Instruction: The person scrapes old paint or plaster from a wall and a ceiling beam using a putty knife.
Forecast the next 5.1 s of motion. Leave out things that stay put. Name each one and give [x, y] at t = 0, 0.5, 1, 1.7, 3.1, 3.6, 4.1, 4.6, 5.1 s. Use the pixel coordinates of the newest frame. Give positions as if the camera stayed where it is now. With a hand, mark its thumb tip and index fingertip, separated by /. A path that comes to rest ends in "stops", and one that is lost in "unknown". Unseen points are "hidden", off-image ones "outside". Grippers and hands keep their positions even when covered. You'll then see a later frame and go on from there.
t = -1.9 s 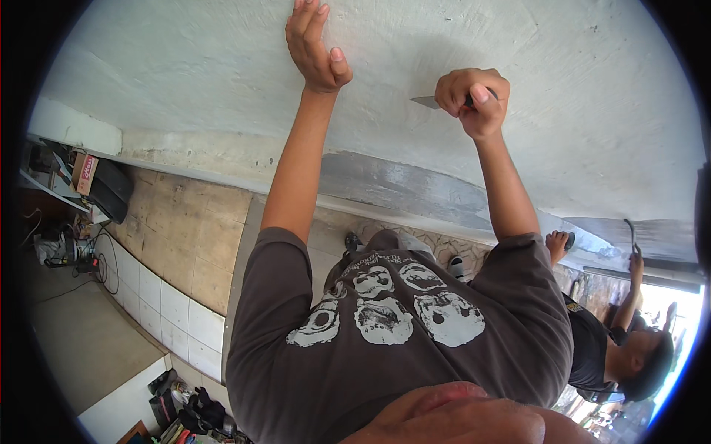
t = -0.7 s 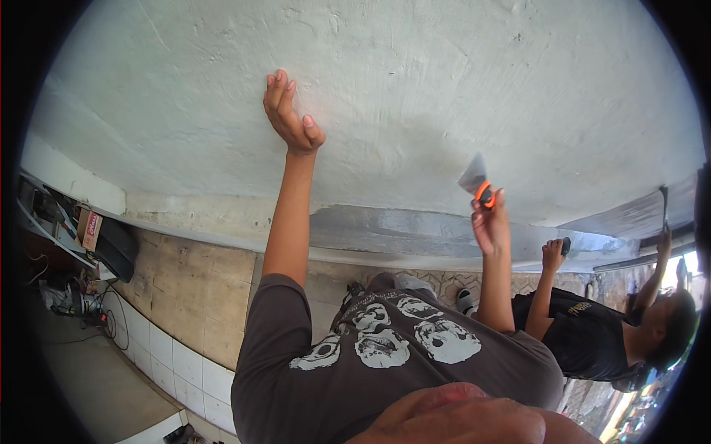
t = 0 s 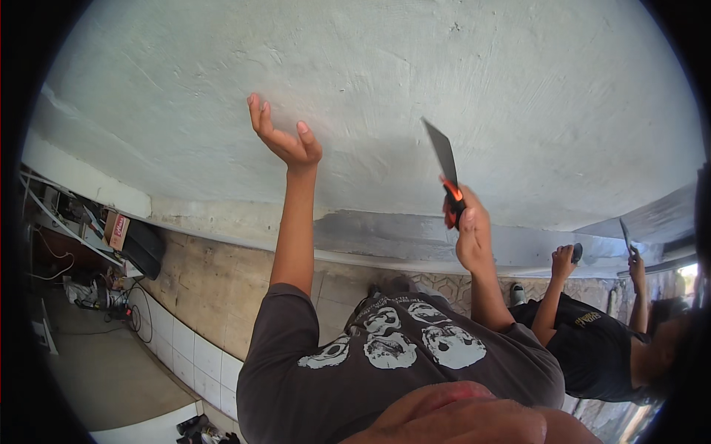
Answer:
putty knife with orange and black handle: [449, 178] [477, 124] [463, 115] [480, 84] [402, 72] [354, 122] [301, 125] [268, 149] [221, 137]
left hand: [302, 121]/[270, 98] [361, 59]/[332, 19] [353, 61]/[328, 22] [359, 61]/[333, 22] [330, 120]/[309, 90] [284, 169]/[260, 149] [258, 175]/[241, 157] [256, 180]/[247, 158] unknown
right hand: [452, 208]/[442, 196] [484, 143]/[467, 142] [472, 141]/[456, 145] [487, 99]/[465, 108] [411, 93]/[401, 107] [355, 142]/[349, 150] [301, 147]/[297, 160] [263, 168]/[261, 170] [216, 142]/[220, 146]

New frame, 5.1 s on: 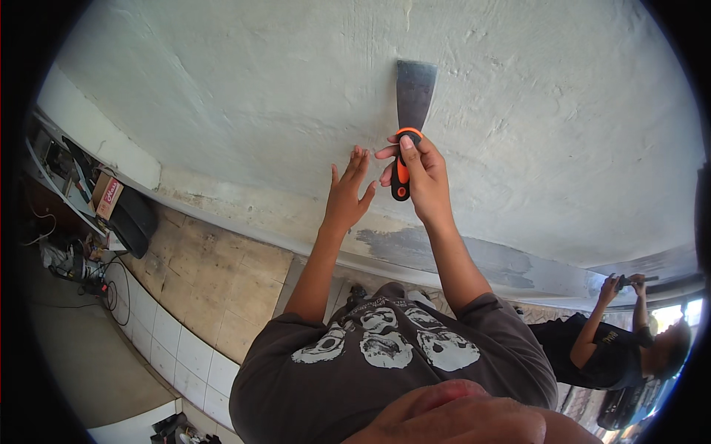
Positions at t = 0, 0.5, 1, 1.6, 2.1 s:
putty knife with orange and black handle: [410, 127] [412, 109] [413, 102] [409, 97] [410, 70]
right hand: [408, 131]/[393, 135] [412, 116]/[396, 128] [413, 108]/[396, 123] [406, 106]/[391, 120] [410, 91]/[392, 102]

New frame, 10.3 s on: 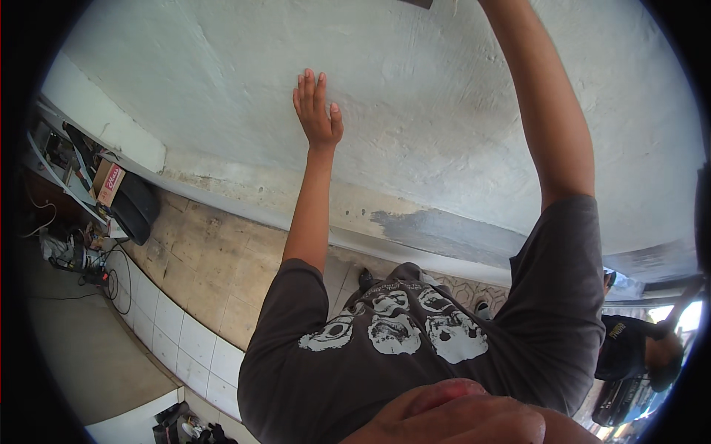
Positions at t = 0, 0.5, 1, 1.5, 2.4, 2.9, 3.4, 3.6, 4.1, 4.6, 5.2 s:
putty knife with orange and black handle: [419, 2] [420, 21] [468, 102] [594, 53] [655, 78] [641, 64] [611, 20] [620, 21] [596, 12] hidden hidden

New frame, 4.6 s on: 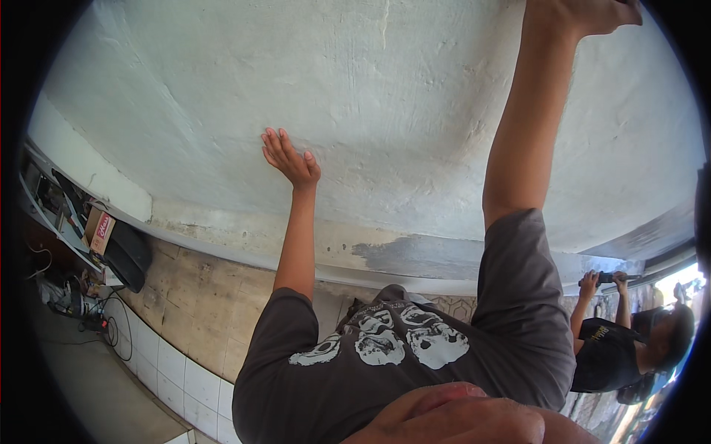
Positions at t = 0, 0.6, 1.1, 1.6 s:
putty knife with orange and black handle: hidden hidden [375, 54] [365, 181]
left hand: [306, 149]/[280, 130] [306, 150]/[283, 128] [305, 153]/[284, 129] [317, 201]/[306, 187]

